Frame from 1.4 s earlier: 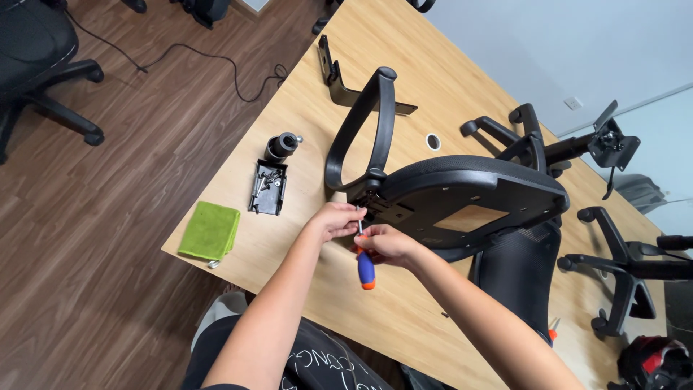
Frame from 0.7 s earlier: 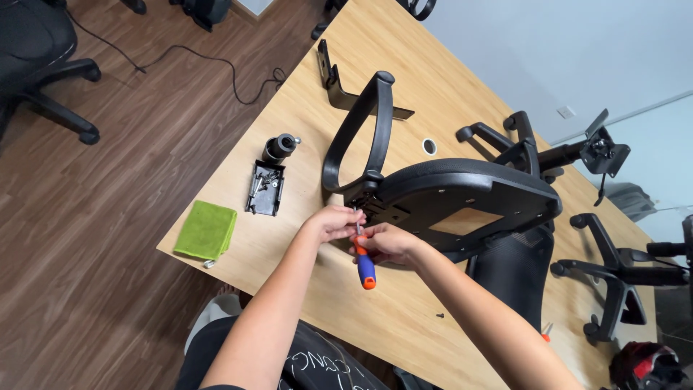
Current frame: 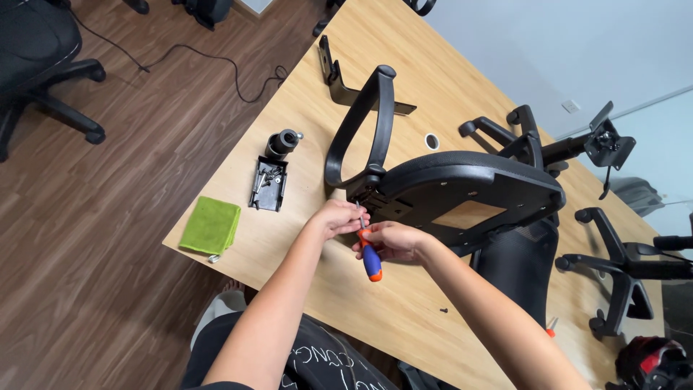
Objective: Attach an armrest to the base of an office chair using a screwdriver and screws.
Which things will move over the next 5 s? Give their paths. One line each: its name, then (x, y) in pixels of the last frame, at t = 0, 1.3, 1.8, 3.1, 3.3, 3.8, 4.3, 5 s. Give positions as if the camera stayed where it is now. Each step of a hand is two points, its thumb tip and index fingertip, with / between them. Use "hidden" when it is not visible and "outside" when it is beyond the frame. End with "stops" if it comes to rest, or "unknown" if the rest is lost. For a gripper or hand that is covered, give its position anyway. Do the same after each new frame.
orange and blue screwdriver: (368, 249) (362, 252) (363, 247) (362, 245) (364, 245) (371, 245) (379, 238) (379, 236)
left hand: (362, 211)/(366, 211) (366, 209)/(364, 213) (364, 205)/(362, 210) (361, 190)/(359, 169) stops
right hand: (362, 233)/(356, 237) (359, 231)/(352, 237) (363, 223)/(355, 234) (348, 222)/(351, 237) (343, 222)/(356, 235) (351, 230)/(362, 244) (360, 219)/(367, 234) (358, 221)/(373, 234)

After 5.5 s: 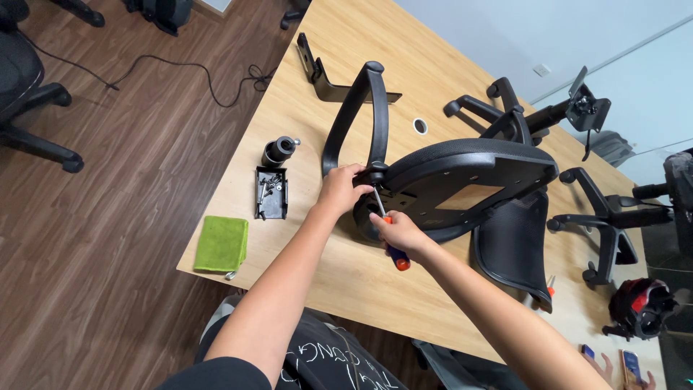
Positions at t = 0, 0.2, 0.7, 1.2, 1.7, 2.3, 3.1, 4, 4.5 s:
orange and blue screwdriver: (391, 232) (385, 231) (388, 230) (390, 233) (439, 244) (499, 295) (488, 280) (356, 225) (307, 200)
small dark screw: hidden hidden hidden hidden (455, 283) (455, 283) (452, 259) hidden hidden
left hand: (372, 190)/(365, 169) (371, 190)/(365, 168) (370, 190)/(365, 171) (370, 192)/(366, 172) (404, 208)/(396, 207) (476, 284)/(472, 273) (475, 264)/(476, 256) (297, 205)/(288, 194) (265, 203)/(259, 187)
right hand: (370, 216)/(382, 228) (371, 208)/(376, 221) (372, 214)/(382, 232) (373, 217)/(381, 229) (417, 239)/(429, 249) (489, 288)/(488, 292) (480, 282)/(479, 282) (342, 225)/(341, 221) (292, 198)/(294, 197)

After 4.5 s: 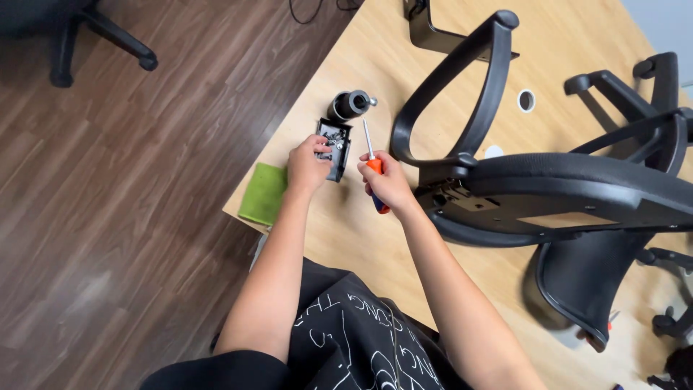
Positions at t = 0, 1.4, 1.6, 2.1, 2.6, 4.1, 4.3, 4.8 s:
orange and blue screwdriver: (375, 169) (495, 155) (543, 176) (587, 240) (579, 256) (552, 239) (549, 234) (551, 232)
black chair seat with armrests: (558, 203) (585, 208) (587, 210) (582, 215) (601, 225) (568, 213) (565, 211) (563, 210)
left hand: (329, 161)/(325, 141) (462, 186)/(473, 142) (479, 198)/(468, 154) (486, 205)/(477, 137) (568, 192)/(578, 149) (546, 191)/(578, 147) (539, 189)/(573, 147) (534, 186)/(571, 146)
right hand: (359, 163)/(361, 162) (478, 153)/(483, 141) (530, 182)/(542, 158) (579, 248)/(582, 220) (571, 266)/(566, 243) (538, 241)/(543, 245) (545, 244)/(549, 245) (541, 242)/(555, 237)

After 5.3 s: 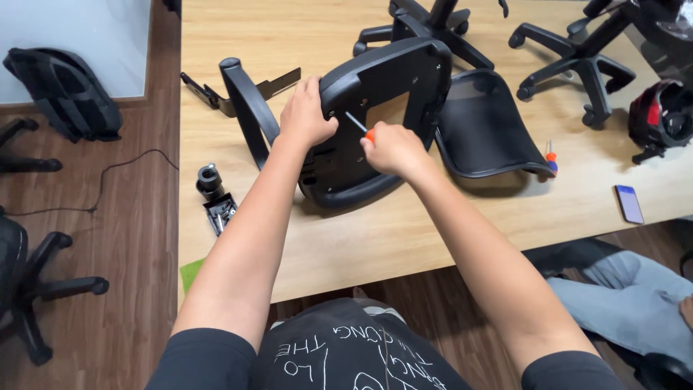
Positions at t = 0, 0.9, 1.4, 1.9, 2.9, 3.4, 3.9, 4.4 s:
orange and blue screwdriver: (371, 136) (458, 99) (455, 93) (455, 89) (453, 97) (465, 118) (456, 117) (455, 119)
black chair seat with armrests: (377, 121) (350, 120) (352, 120) (352, 119) (351, 120) (341, 122) stops
left hand: (332, 121)/(318, 81) (417, 72)/(421, 39) (419, 70)/(421, 41) (417, 70)/(422, 42) (418, 71)/(424, 44) (410, 76)/(411, 59) (419, 98)/(416, 72) (417, 96)/(418, 71)
right hand: (364, 142)/(378, 139) (453, 105)/(462, 103) (450, 99)/(461, 94) (452, 96)/(460, 88) (442, 95)/(448, 107) (461, 118)/(463, 125) (454, 119)/(456, 120) (454, 121)/(455, 120)

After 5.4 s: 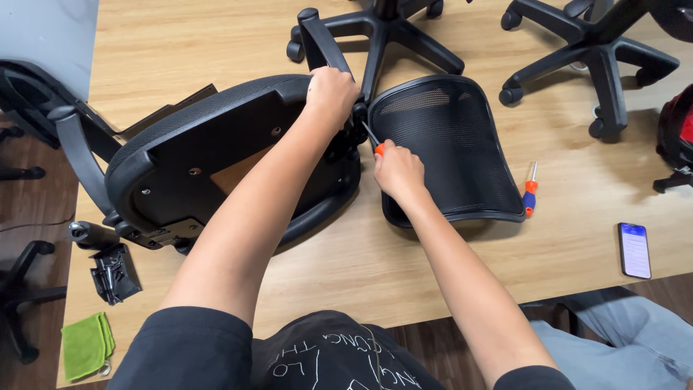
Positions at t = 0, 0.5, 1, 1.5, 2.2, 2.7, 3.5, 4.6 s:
orange and blue screwdriver: (381, 149) (381, 149) (377, 148) (378, 150) (383, 164) (379, 164) (376, 163) (370, 178)
right hand: (378, 155)/(387, 151) (378, 155)/(387, 152) (382, 160)/(389, 145) (371, 149)/(382, 152) (377, 167)/(387, 168) (375, 168)/(386, 168) (376, 170)/(386, 165) (367, 182)/(378, 174)

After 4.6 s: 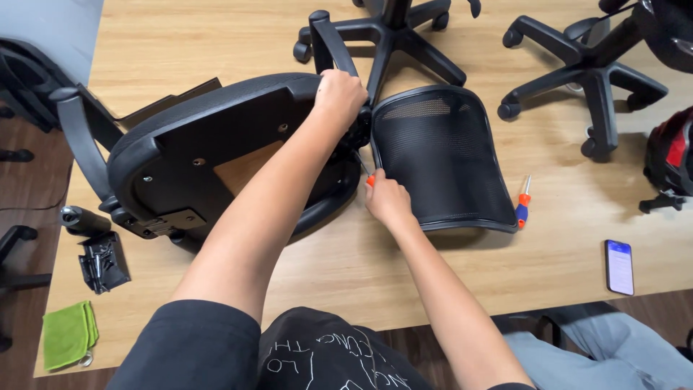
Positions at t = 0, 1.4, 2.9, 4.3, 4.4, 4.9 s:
orange and blue screwdriver: (371, 181) (368, 181) (373, 173) (368, 168) stops
right hand: (368, 185)/(379, 178) (361, 183)/(366, 178) (365, 172)/(371, 169) (359, 166)/(366, 166) stops

